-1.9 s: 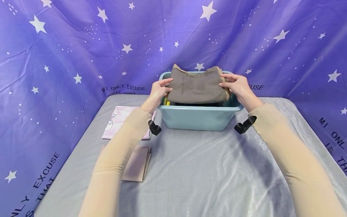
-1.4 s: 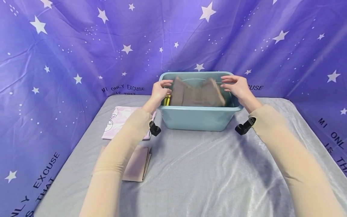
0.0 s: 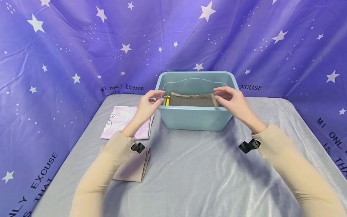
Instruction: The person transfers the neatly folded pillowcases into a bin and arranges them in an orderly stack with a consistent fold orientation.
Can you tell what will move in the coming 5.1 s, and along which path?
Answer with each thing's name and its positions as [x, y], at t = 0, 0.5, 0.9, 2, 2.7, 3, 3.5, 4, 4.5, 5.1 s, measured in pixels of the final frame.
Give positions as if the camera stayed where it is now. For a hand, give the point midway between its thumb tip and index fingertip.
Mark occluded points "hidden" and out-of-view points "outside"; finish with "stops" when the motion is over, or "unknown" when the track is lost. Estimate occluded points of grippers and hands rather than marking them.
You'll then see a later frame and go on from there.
left hand: [165, 95] [160, 101] [154, 108] [135, 118] [123, 121] [119, 121] [114, 121] [112, 121] stops
right hand: [217, 93] [213, 100] [206, 106] [179, 125] [166, 131] [162, 131] [157, 130] [155, 128] [152, 124] [151, 122]

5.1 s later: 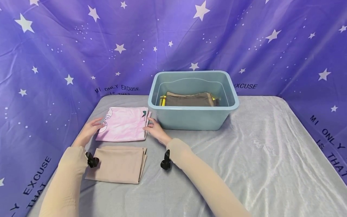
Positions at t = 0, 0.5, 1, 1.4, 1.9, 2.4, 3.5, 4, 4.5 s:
folded pink patterned pillowcase: [124, 124] [124, 124] [124, 123] [124, 124] [124, 124] [123, 124] [118, 123] [117, 122] [114, 122]
left hand: [104, 122] [105, 123] [105, 123] [106, 122] [107, 124] [107, 123] [101, 121] [99, 121] [93, 122]

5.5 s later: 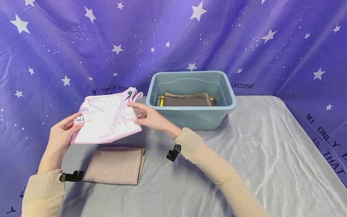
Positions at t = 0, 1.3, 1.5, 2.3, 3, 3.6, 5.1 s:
folded pink patterned pillowcase: [107, 118] [125, 105] [131, 103] [151, 97] [170, 91] [182, 86] [190, 85]
left hand: [80, 121] [99, 106] [105, 103] [126, 96] [146, 89] [158, 83] [169, 82]
right hand: [132, 113] [154, 102] [159, 101] [180, 95] [199, 90] [211, 83] [218, 79]

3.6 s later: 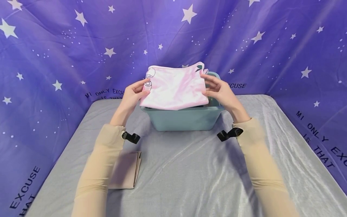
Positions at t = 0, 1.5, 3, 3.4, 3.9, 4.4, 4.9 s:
folded pink patterned pillowcase: [175, 87] [183, 86] [178, 101] stops
left hand: [152, 85] [163, 84] [159, 88] [160, 90] [158, 93] [154, 97] [149, 102]
right hand: [204, 83] [211, 79] [209, 83] [208, 84] [206, 88] [203, 94] [200, 100]

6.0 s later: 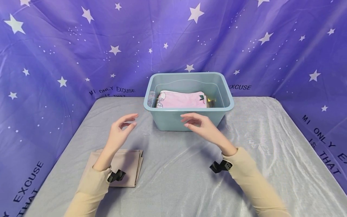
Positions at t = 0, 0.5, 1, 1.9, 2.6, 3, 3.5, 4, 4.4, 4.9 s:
left hand: [138, 119] [130, 125] [121, 131] [109, 142] [99, 151] [94, 154] [91, 156] [93, 156] [94, 157] [94, 159]
right hand: [186, 121] [176, 129] [167, 135] [155, 145] [147, 152] [145, 153] [143, 155] [143, 157] [141, 158] [138, 163]

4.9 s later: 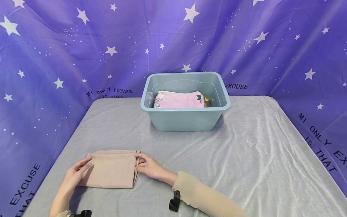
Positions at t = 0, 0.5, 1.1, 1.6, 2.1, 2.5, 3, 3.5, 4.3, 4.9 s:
folded beige pillowcase: [108, 169] [109, 169] [108, 169] [110, 168] [113, 164] [117, 161] [122, 156] [126, 152] [134, 146] [141, 140]
left hand: [91, 161] [93, 162] [90, 161] [92, 160] [94, 158] [96, 155] [99, 151] [104, 147] [112, 139] [119, 132]
right hand: [136, 163] [132, 166] [132, 167] [134, 163] [138, 157] [142, 152] [148, 145] [153, 140] [162, 134] [170, 129]

